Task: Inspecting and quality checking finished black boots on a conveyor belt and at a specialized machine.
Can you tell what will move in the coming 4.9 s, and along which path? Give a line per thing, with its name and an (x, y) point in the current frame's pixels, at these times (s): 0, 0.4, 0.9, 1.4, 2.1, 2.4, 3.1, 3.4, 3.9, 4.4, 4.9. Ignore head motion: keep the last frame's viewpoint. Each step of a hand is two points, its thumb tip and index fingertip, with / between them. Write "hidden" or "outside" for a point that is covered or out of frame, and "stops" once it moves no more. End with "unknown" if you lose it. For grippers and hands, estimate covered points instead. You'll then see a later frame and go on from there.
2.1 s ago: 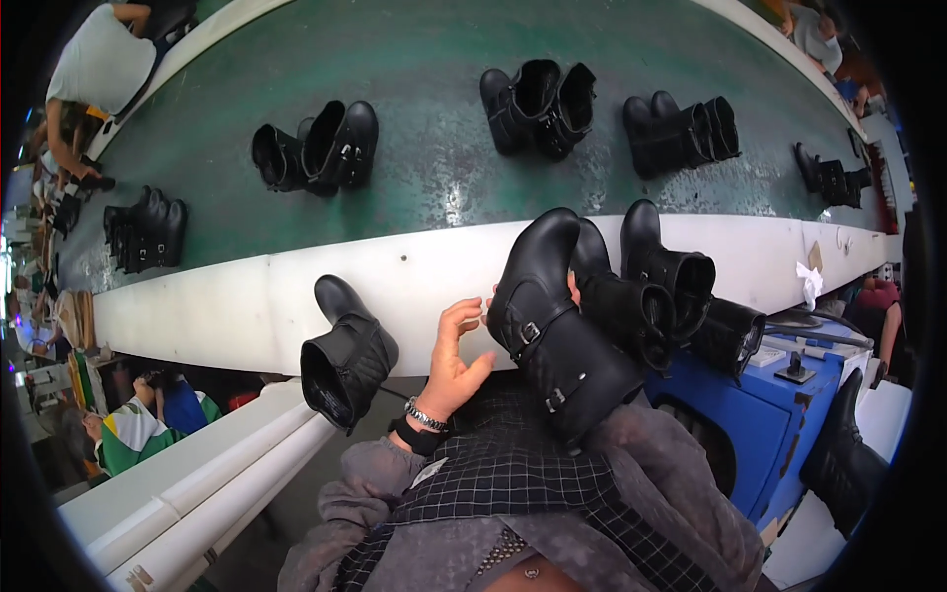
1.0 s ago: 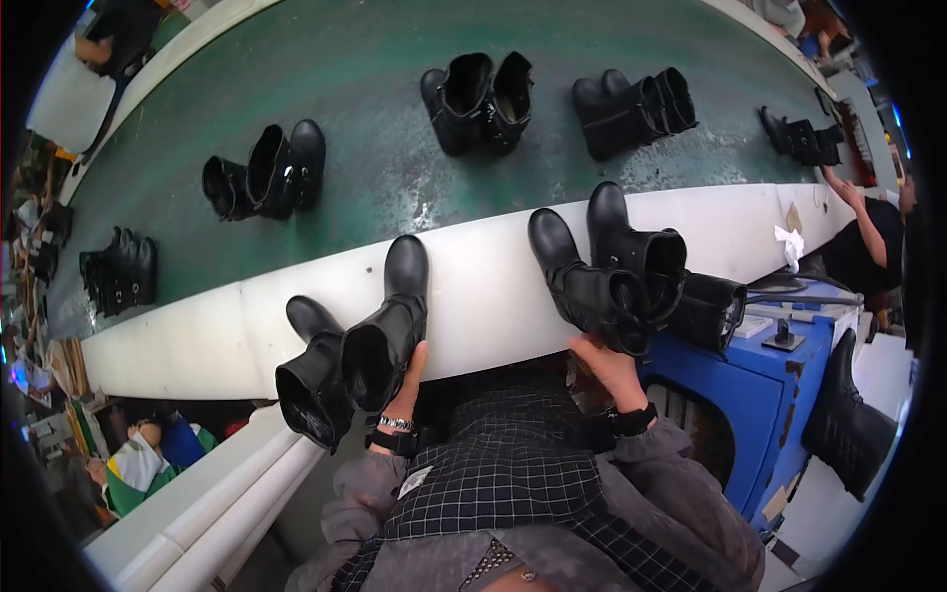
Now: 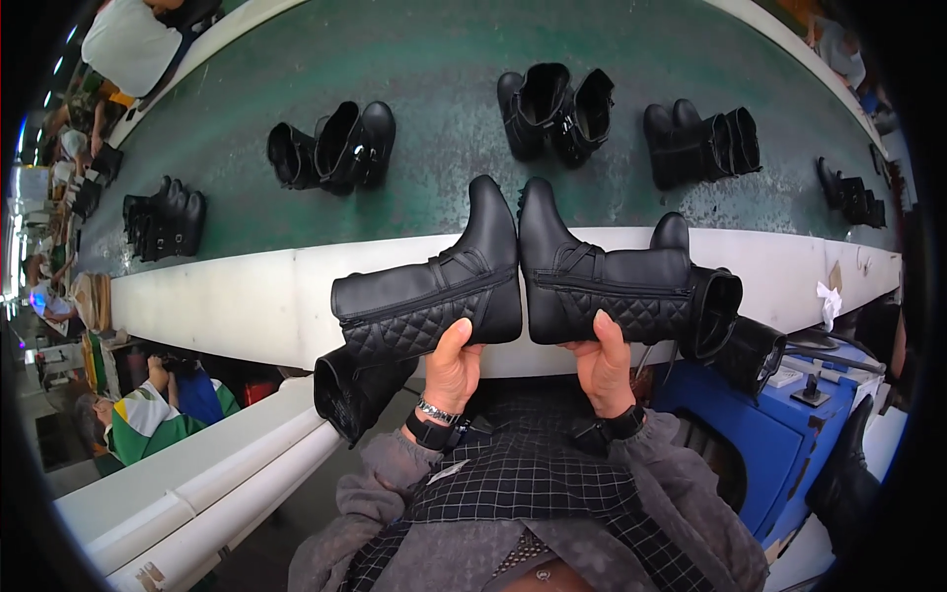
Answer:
black buckled boot: (436, 289) (436, 278) (448, 273) (424, 324) (444, 340) stops
black buckled boot: (592, 281) (593, 278) (599, 279) (586, 312) (584, 310) (630, 274) (643, 280) (645, 271) (652, 303) (655, 305) (660, 303)
black buckled boot: (704, 300) (704, 300) (704, 300) (704, 300) (758, 275) (791, 305) (512, 316) (491, 315) (521, 299) stops
left hand: (463, 322)/(461, 292) (467, 320)/(471, 291) (468, 320)/(461, 289) (438, 350)/(421, 335) (559, 341)/(536, 290) (616, 298)/(604, 247) (548, 349)/(527, 324) (528, 336)/(512, 315) (524, 328)/(525, 299) stops
right hand: (602, 314)/(578, 298) (601, 310)/(569, 294) (592, 312)/(580, 292) (618, 377)/(633, 355) (754, 300)/(748, 286) (793, 341)/(789, 309) (621, 355)/(626, 344) (622, 307)/(633, 284) (643, 332)/(632, 306) (641, 334)/(625, 310) (634, 332)/(629, 310)

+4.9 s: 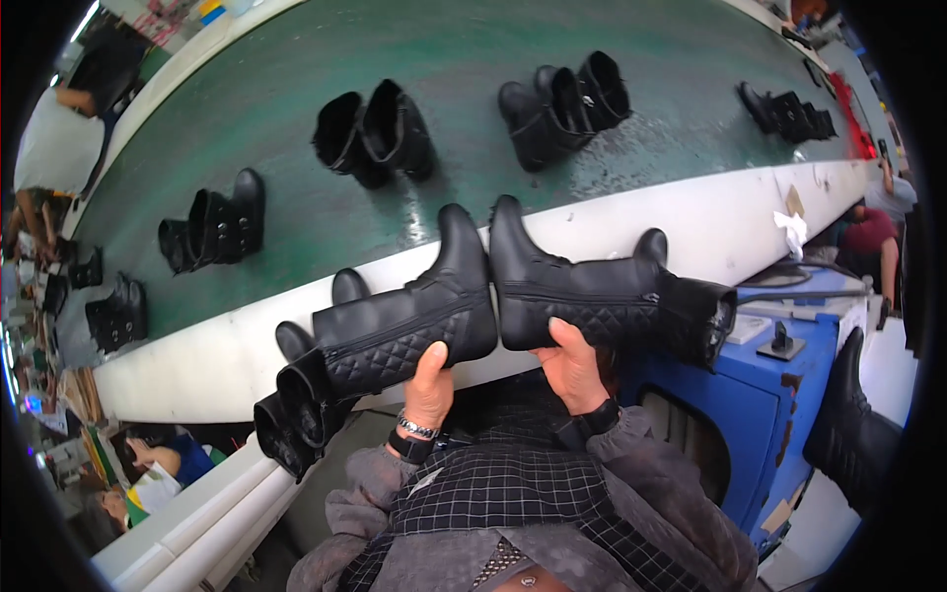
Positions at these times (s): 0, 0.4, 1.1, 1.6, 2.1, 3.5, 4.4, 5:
black buckled boot: (562, 292) (562, 311) (573, 310) (593, 252) (630, 260) stops
black buckled boot: (417, 315) (411, 323) (414, 325) (414, 325) (426, 328) (409, 330) (417, 353) (417, 353)
black buckled boot: (691, 311) (691, 311) (721, 263) (752, 282) (550, 306) (531, 319) (538, 392) (587, 409)
left hand: (436, 347)/(430, 316) (432, 354)/(409, 334) (540, 336)/(510, 284) (603, 281)/(577, 228) (452, 380)/(435, 356) (441, 353)/(431, 333) (476, 358)/(488, 302) (556, 358)/(547, 297)
right hand: (552, 323)/(544, 300) (562, 365)/(577, 334) (716, 290)/(711, 266) (757, 327)/(737, 276) (597, 321)/(576, 292) (565, 336)/(543, 322) (589, 373)/(573, 330) (607, 347)/(587, 324)

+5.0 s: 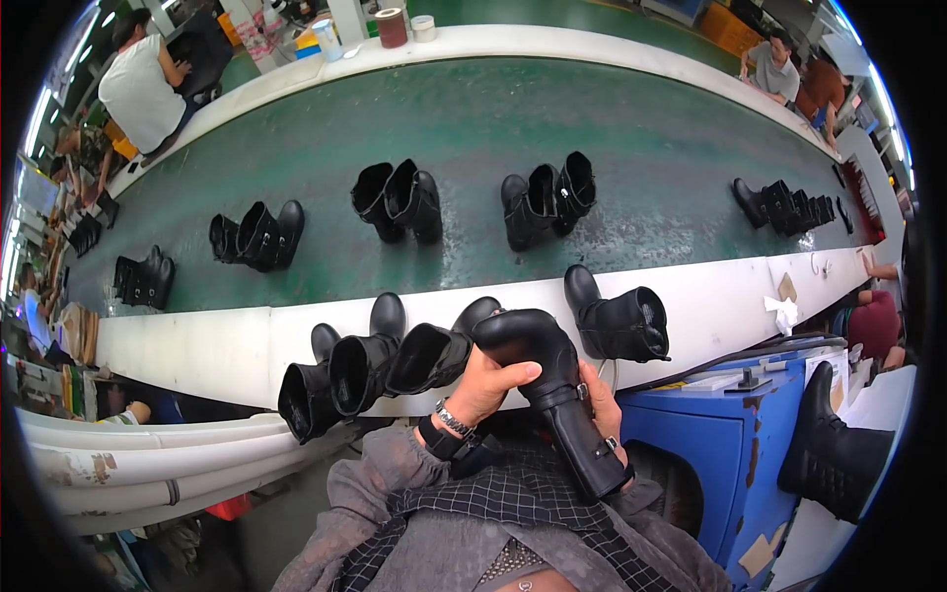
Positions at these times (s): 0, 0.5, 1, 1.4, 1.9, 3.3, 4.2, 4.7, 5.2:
black buckled boot: (559, 392) (588, 402) (579, 485) outside outside outside stops
left hand: (540, 368)/(539, 323) (584, 384)/(600, 318) (612, 507)/(674, 425) (525, 591)/(578, 571) (460, 580)/(473, 561) outside outside/(461, 591) outside/(464, 587) outside/(464, 587)
right hand: (585, 379)/(570, 360) (615, 404)/(580, 379) (597, 473)/(590, 419) outside/(582, 589) outside outside stops

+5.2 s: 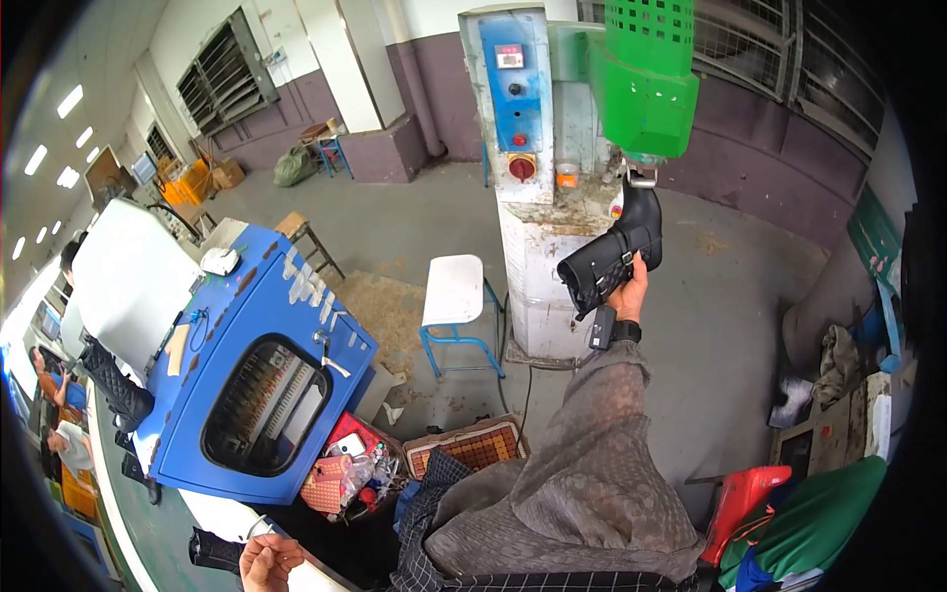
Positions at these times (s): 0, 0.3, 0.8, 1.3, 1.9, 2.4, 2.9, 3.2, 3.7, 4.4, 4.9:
black buckled boot: (614, 252) (611, 250) (614, 251) (613, 251) (614, 251) (614, 252) (614, 251) (614, 250) (615, 250) (368, 448) (289, 545)
left hand: (265, 548)/(276, 539) (265, 550)/(276, 539) (264, 547)/(275, 538) (265, 548)/(276, 538) (265, 548)/(276, 539) (267, 548)/(276, 539) (267, 550)/(277, 539) (267, 548)/(277, 538) (269, 556)/(278, 548) (318, 535)/(328, 531) unknown
right hand: (638, 252)/(622, 243) (636, 251)/(621, 242) (636, 252)/(621, 242) (636, 252)/(621, 242) (636, 252)/(621, 242) (636, 253)/(622, 241) (637, 253)/(622, 242) (635, 251)/(620, 241) (631, 252)/(620, 245) (361, 425)/(362, 443) (274, 524)/(286, 541)

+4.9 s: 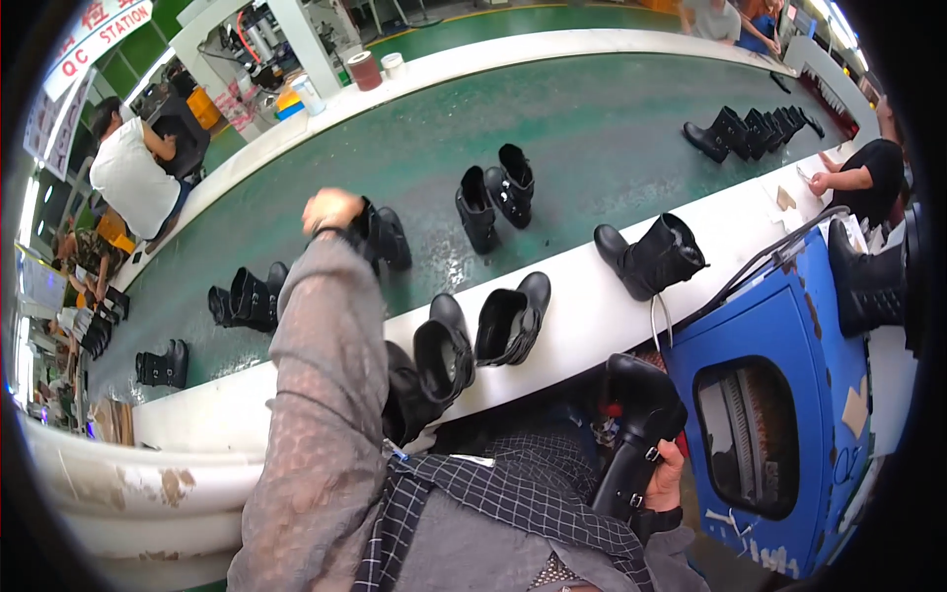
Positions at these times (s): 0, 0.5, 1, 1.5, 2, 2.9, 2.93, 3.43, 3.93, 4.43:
black buckled boot: (639, 429) (663, 364) (675, 355) (657, 363) (638, 395) (645, 363) (650, 361) (665, 361) (670, 363) (671, 347)
pair of black boots: (376, 237) (389, 233) (528, 182) (575, 178) (557, 193) stops
pair of black boots: (494, 197) (494, 197) (594, 175) (640, 163) stops
left hand: (361, 199)/(342, 197) (373, 232)/(371, 233) (537, 177)/(531, 181) (591, 171)/(578, 180) (613, 342)/(615, 342) (630, 402)/(621, 343) (633, 401)/(624, 344) (647, 371)/(631, 347) (647, 359)/(633, 337) (642, 343)/(629, 317)
right hand: (669, 439)/(645, 426) (689, 364)/(668, 351) (699, 354)/(678, 336) (681, 356)/(662, 345) (671, 385)/(649, 380) (625, 376)/(629, 336) (624, 374)/(626, 336) (639, 404)/(651, 368) (648, 400)/(656, 389) (651, 385)/(654, 381)

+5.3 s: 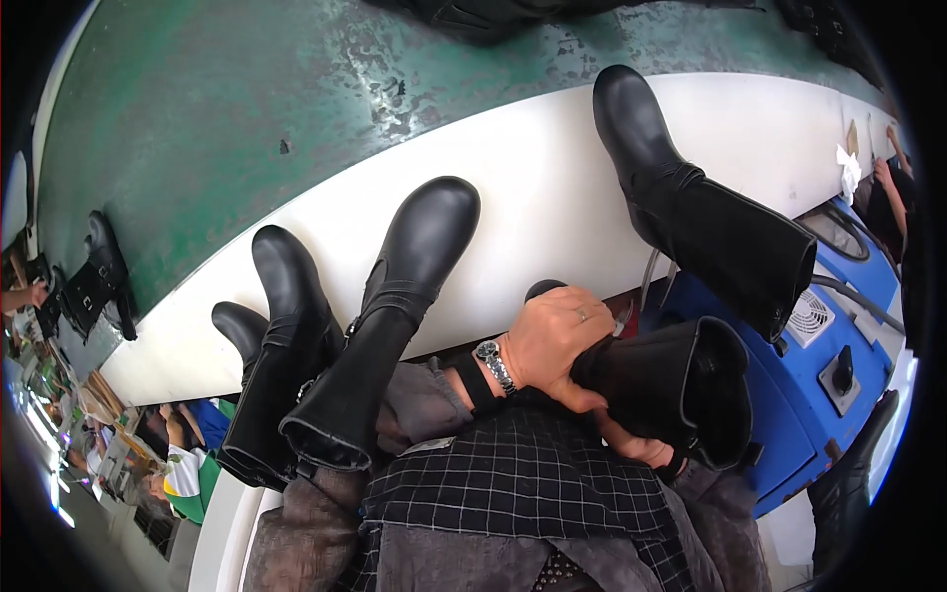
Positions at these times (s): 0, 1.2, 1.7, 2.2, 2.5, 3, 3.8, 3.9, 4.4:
black buckled boot: (651, 377) (670, 331) (669, 338) (679, 331) (635, 430) (634, 457) (608, 460) (601, 486) (642, 572)
left hand: (605, 403)/(605, 328) (627, 362)/(608, 301) (624, 364)/(613, 303) (611, 262)/(590, 220) (633, 488)/(671, 396) (620, 537)/(644, 538) outside outside outside
right hand: (596, 379)/(608, 336) (616, 381)/(657, 327) (611, 371)/(640, 330) (627, 379)/(672, 368) (650, 366)/(681, 383) (642, 359)/(678, 380) (611, 331)/(666, 333) (595, 355)/(665, 366) (683, 500)/(729, 457)

